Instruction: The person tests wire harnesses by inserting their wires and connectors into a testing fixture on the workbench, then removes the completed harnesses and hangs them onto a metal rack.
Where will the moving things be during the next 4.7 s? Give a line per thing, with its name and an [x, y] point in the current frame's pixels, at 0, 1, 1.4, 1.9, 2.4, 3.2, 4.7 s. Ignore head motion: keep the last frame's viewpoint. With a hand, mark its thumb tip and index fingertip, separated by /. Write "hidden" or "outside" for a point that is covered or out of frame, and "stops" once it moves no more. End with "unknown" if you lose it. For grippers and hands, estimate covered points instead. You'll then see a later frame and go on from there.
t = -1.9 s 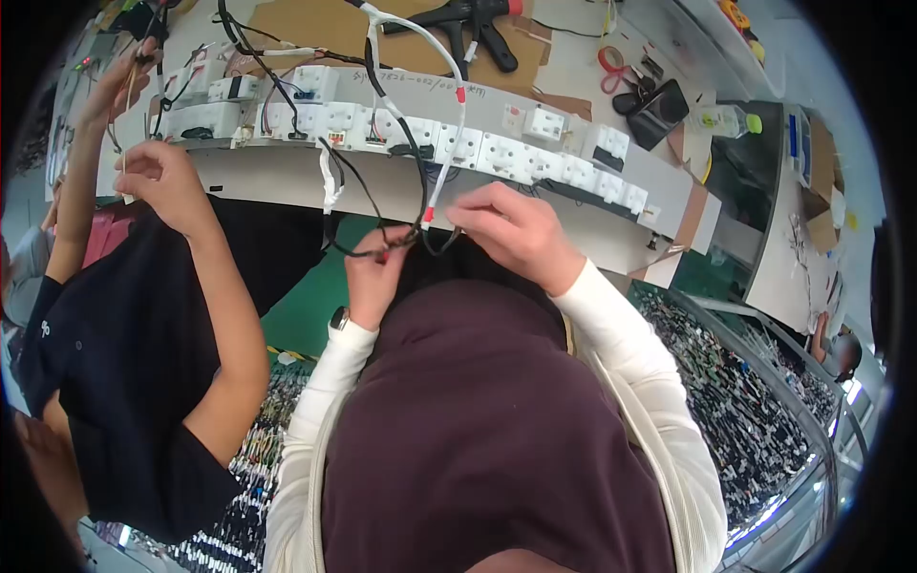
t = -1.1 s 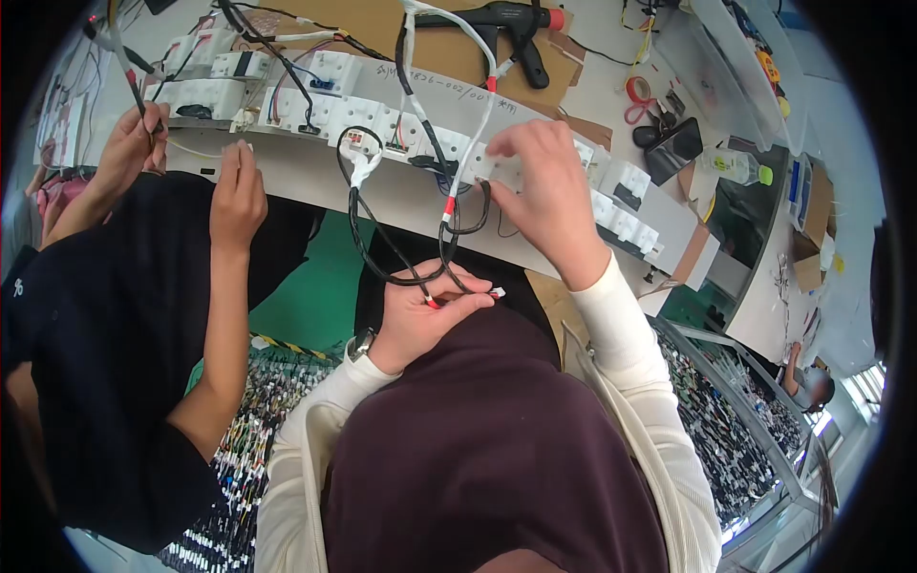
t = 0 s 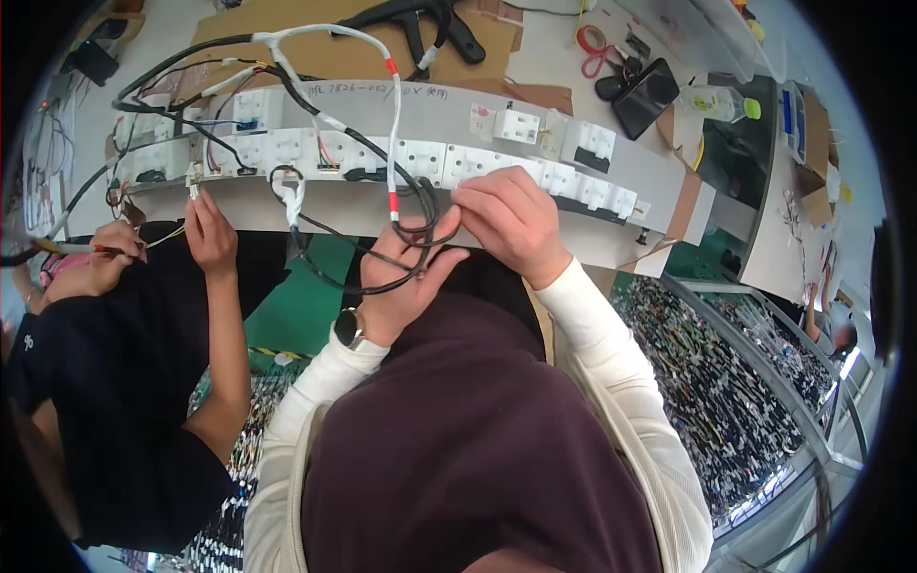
black and white wire harness: [275, 46] [278, 49] [236, 77] [300, 33] [291, 23] [286, 27] [275, 35]
left hand: [457, 252]/[454, 220] [219, 322]/[249, 351] [387, 175]/[455, 231] [531, 178]/[540, 164] [513, 127]/[521, 113] [506, 135]/[530, 116] [506, 133]/[533, 114]
right hand: [469, 207]/[467, 191] [484, 192]/[487, 160] [480, 324]/[460, 320] [569, 184]/[564, 171] [557, 145]/[556, 130] [551, 153]/[557, 141] [535, 142]/[544, 135]

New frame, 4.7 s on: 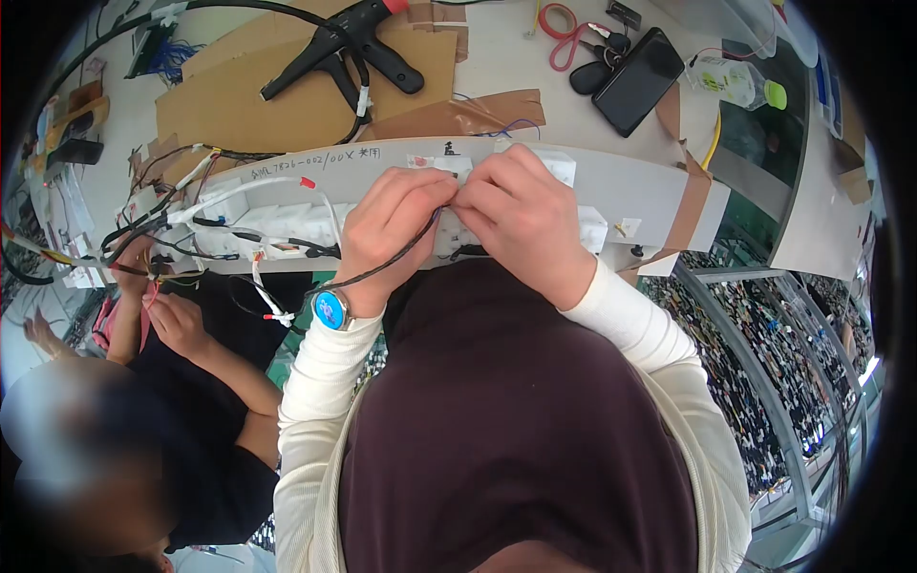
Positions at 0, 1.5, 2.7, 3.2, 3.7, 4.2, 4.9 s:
black and white wire harness: [179, 216] [201, 186] [183, 195] [319, 353] [333, 458] [342, 437] [310, 459]
left hand: [432, 202]/[447, 186] [446, 213]/[448, 195] [135, 277]/[149, 253] [237, 293]/[234, 275] [246, 445]/[230, 407] [300, 405]/[321, 372] [292, 450]/[291, 428]
right hand: [467, 204]/[467, 202] [472, 202]/[450, 180] [314, 298]/[282, 218] [347, 366]/[346, 346] [379, 421]/[391, 427] [488, 294]/[441, 246] [465, 314]/[437, 299]

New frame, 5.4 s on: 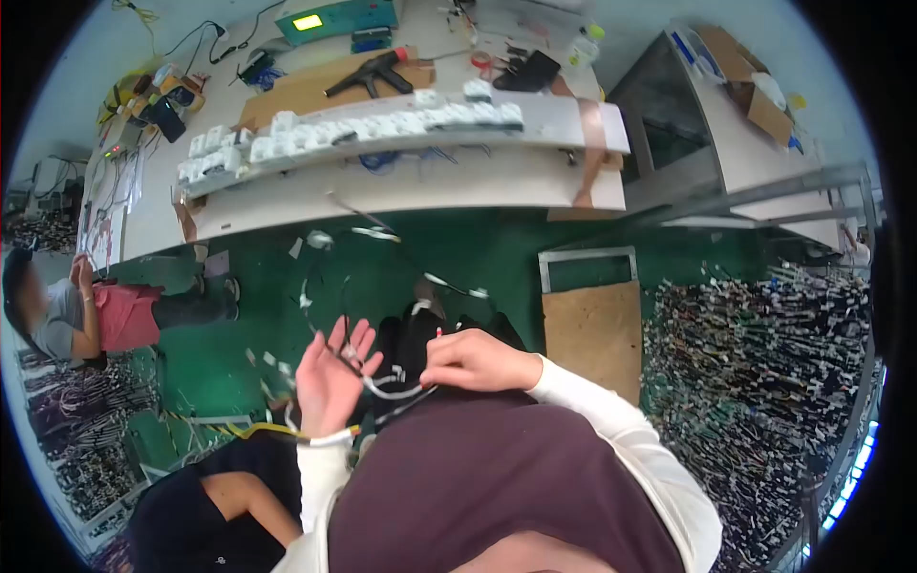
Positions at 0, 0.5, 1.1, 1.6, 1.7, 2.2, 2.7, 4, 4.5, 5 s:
black and white wire harness: [365, 380] [567, 445] [777, 554] outside outside outside hidden hidden hidden hidden
black and white wire harness: hidden hidden hidden hidden hidden hidden hidden [75, 400] hidden [98, 169]
left hand: [320, 337]/[348, 321] [467, 358]/[534, 328] unknown
right hand: [430, 379]/[431, 369] [630, 483]/[628, 477] [674, 553]/[694, 540] unknown

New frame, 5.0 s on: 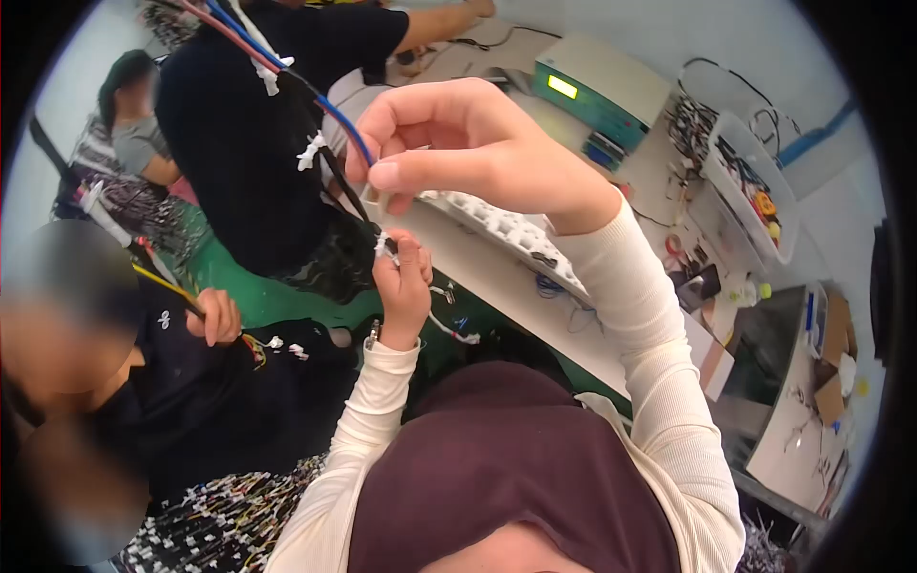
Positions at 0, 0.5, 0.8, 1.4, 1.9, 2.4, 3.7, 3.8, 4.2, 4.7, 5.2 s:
black and white wire harness: [318, 143] [462, 113] [466, 120] [477, 161] [476, 161] [495, 157] [482, 142] [532, 154] [568, 153] [562, 155] [526, 157]
left hand: [406, 235]/[416, 246] [469, 241]/[474, 259] [470, 248]/[475, 261] [466, 296]/[470, 305] [455, 303]/[460, 316] [475, 303]/[477, 316] [505, 184]/[546, 187] [544, 197]/[569, 187] [578, 266]/[585, 279] [564, 247]/[572, 257] [533, 238]/[543, 245]
right hand: [381, 182]/[363, 177] [620, 165]/[583, 156] [585, 158]/[554, 152] [501, 214]/[512, 216] [460, 218]/[453, 203] [449, 204]/[450, 192] [539, 274]/[531, 283] [578, 251]/[561, 264] [614, 227]/[602, 221] [615, 214]/[607, 226] [561, 271]/[555, 263]

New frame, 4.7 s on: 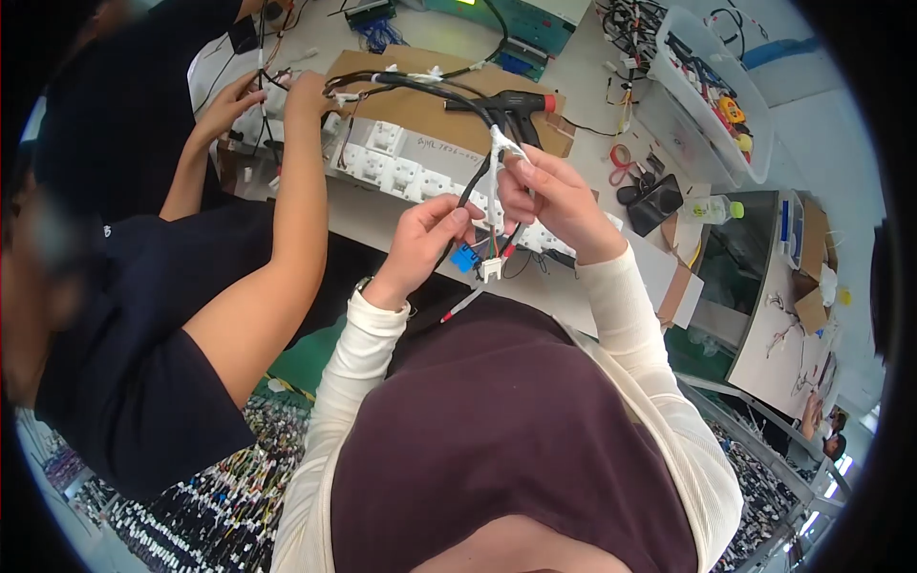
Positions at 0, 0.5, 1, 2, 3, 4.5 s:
black and white wire harness: [437, 93] [396, 104] [356, 146] [318, 215] [304, 149] [306, 154]
left hand: [463, 210]/[478, 217] [422, 204]/[440, 208] [382, 230]/[413, 231] [454, 258]/[454, 238] [375, 183]/[366, 178] [363, 175]/[364, 176]
right hand: [520, 167]/[512, 180] [465, 239]/[457, 227] [475, 193]/[470, 201] [421, 181]/[413, 169] [379, 151]/[378, 140] [376, 143]/[388, 125]

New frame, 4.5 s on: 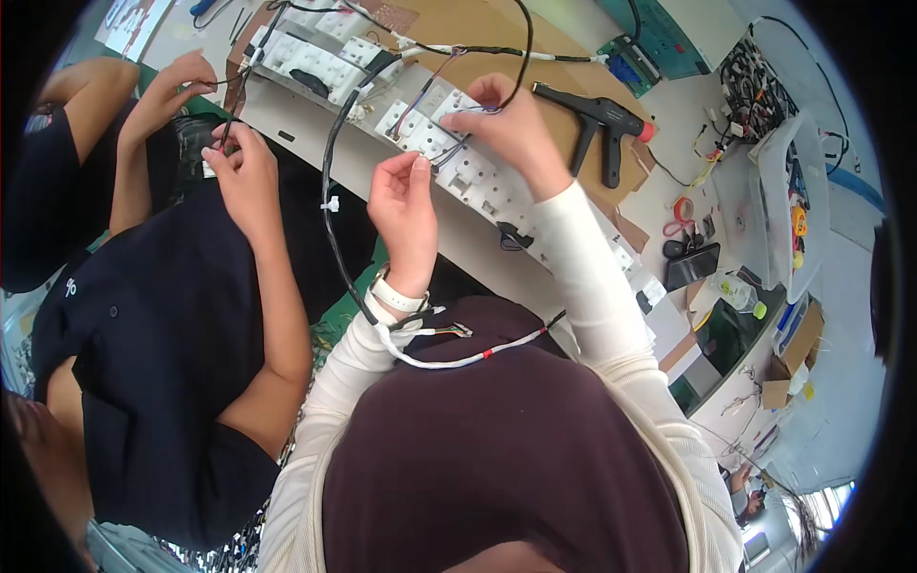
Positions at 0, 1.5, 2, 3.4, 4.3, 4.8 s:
black and white wire harness: [347, 107] [350, 138] [349, 133] [354, 176] [507, 197] [658, 195]
left hand: [420, 160]/[419, 158] [409, 164]/[413, 161] [404, 151]/[408, 155] [360, 281]/[399, 305] [434, 315]/[449, 310] [417, 278]/[417, 258]
right hand: [447, 119]/[467, 97] [428, 183]/[429, 173] [420, 157]/[440, 138] [465, 146]/[487, 140] [484, 330]/[477, 315] [644, 262]/[622, 230]

